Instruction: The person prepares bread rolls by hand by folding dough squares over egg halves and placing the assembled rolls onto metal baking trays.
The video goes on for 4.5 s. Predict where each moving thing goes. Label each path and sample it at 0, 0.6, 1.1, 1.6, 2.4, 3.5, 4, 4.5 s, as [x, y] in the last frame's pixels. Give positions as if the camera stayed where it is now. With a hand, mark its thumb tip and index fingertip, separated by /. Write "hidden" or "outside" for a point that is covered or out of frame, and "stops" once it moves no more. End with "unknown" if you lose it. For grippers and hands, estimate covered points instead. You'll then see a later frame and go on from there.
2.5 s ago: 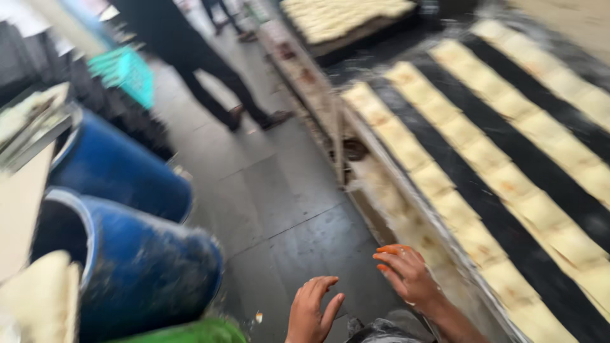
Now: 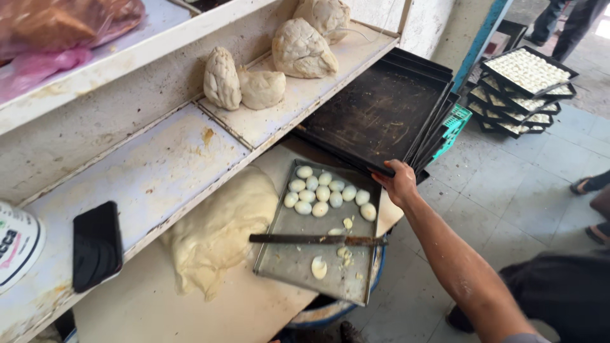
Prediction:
black metal baking tray: [370, 107] [365, 114] [350, 112] [337, 87] [369, 162] outside outside outside
right hand: [390, 164]/[388, 166] [395, 164]/[388, 166] [393, 159]/[384, 164] [373, 135]/[373, 135] [463, 262]/[452, 240] outside outside outside

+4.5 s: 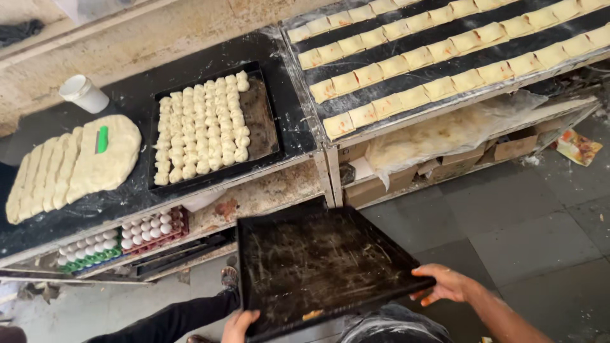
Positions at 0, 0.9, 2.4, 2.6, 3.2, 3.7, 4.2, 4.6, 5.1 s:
black metal baking tray: [319, 267] [255, 148] [220, 117] stops
folded dough roll: [338, 126] [338, 126] [345, 125] [334, 110] [265, 122] [268, 114] [256, 107] stops
folded dough roll: [363, 115] [363, 115] [355, 104] [345, 91] [281, 102] [277, 91] stops
folded dough roll: [322, 91] [322, 91] [322, 91] [322, 91] [322, 91] [322, 91] [323, 105] [319, 78] [254, 110]
folded dough roll: [345, 83] [345, 83] [345, 83] [345, 83] [345, 83] [345, 83] [338, 90] [332, 72] [271, 97]
left hand: [252, 298]/[255, 298] [215, 234]/[218, 230] [343, 138]/[340, 127] [337, 126]/[332, 118] [271, 137]/[268, 129] [276, 128]/[268, 117] [321, 103]/[321, 96] [322, 88]/[318, 77] [258, 119]/[258, 111]
right hand: [417, 267]/[413, 278] [343, 134]/[339, 146] [366, 127]/[354, 120] [355, 117]/[341, 113] [298, 120]/[283, 122] [302, 106]/[288, 98] [344, 102]/[333, 90] [337, 85]/[328, 81] [278, 110]/[267, 109]

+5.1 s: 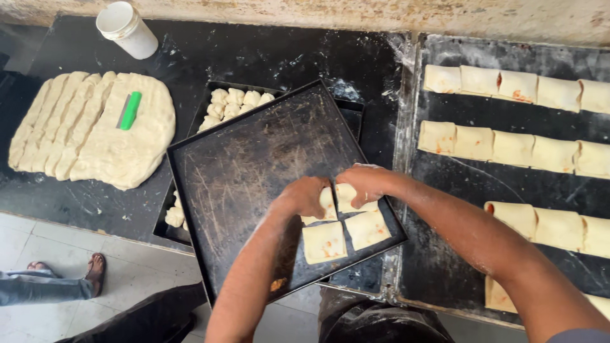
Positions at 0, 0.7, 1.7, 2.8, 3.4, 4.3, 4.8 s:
folded dough roll: [321, 205] [306, 197] stops
folded dough roll: [355, 197] [345, 183] stops
folded dough roll: [512, 218] [512, 218] [495, 221] [297, 172] [290, 160] stops
folded dough roll: [558, 229] [558, 229] [537, 227] [330, 147] stops
folded dough roll: [437, 137] [437, 137] [437, 137] [437, 137] [426, 145] [305, 118] [279, 135]
folded dough roll: [474, 143] [474, 143] [474, 143] [474, 143] [462, 147] [347, 113] [311, 118]
left hand: [321, 217]/[329, 192] [444, 217]/[448, 188] [487, 235]/[490, 205] [316, 157]/[314, 131] [420, 149]/[429, 127] [306, 126]/[312, 109] [280, 140]/[286, 120]
right hand: [357, 206]/[343, 189] [506, 208]/[508, 186] [526, 235]/[515, 212] [358, 156]/[351, 136] [460, 159]/[451, 129] [354, 126]/[341, 113] [319, 128]/[307, 119]

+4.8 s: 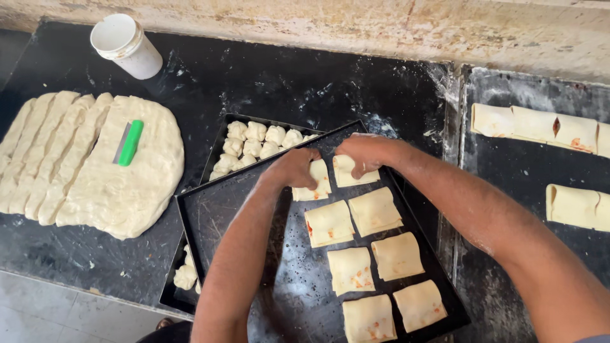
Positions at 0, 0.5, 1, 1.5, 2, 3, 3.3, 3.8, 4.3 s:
folded dough roll: [312, 182] [310, 176] [323, 175] stops
folded dough roll: [354, 170] [368, 163] stops
folded dough roll: [571, 205] [571, 205] [571, 205] [553, 213] [557, 225] outside outside outside outside
folded dough roll: [603, 212] [603, 212] [603, 212] [603, 221] [608, 229] [328, 341] outside outside outside
left hand: [312, 187]/[318, 162] [360, 191]/[357, 165] [546, 214]/[541, 186] [539, 217]/[544, 192] [553, 225]/[543, 205] outside/[287, 320] outside/[293, 315] outside outside/[552, 340]
right hand: [358, 176]/[343, 163] [447, 204]/[445, 186] [599, 225]/[596, 193] [585, 229]/[580, 198] [582, 233]/[566, 201] [332, 327]/[312, 308] [334, 335]/[313, 308] outside outside

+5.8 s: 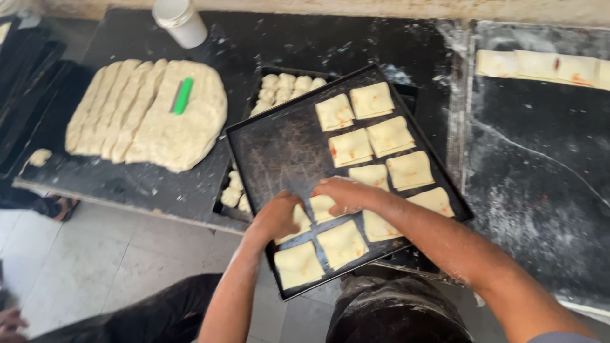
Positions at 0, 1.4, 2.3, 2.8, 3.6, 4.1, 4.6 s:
folded dough roll: [327, 207] hidden [340, 199] stops
folded dough roll: hidden outside [358, 175] [292, 187] hidden hidden [274, 188]
folded dough roll: hidden outside [406, 159] [324, 171] [318, 163] stops
left hand: [296, 227]/[302, 205] outside [360, 188]/[351, 156] [295, 199]/[299, 177] [580, 245]/[567, 205] outside outside
right hand: [331, 213]/[313, 194] outside [403, 176]/[381, 152] [329, 182]/[315, 171] [599, 245]/[599, 223] outside outside

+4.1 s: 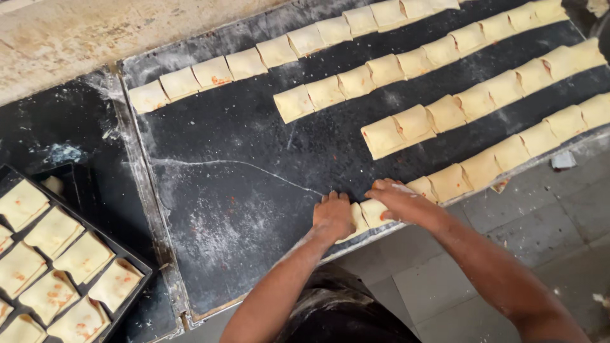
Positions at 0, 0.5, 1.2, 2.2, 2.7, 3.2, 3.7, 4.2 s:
black metal baking tray: [48, 272] [48, 272] [48, 272] [111, 298] [111, 283] [126, 323] outside outside
folded dough roll: [353, 222] [327, 227] outside outside stops
folded dough roll: [377, 212] [353, 212] outside outside stops
left hand: [351, 228]/[344, 202] [329, 232]/[323, 214] outside outside outside outside outside outside
right hand: [385, 219]/[368, 196] [356, 219]/[341, 205] [11, 300]/outside [176, 229]/[195, 223] [211, 216]/[222, 223] [220, 214]/[226, 220] outside outside

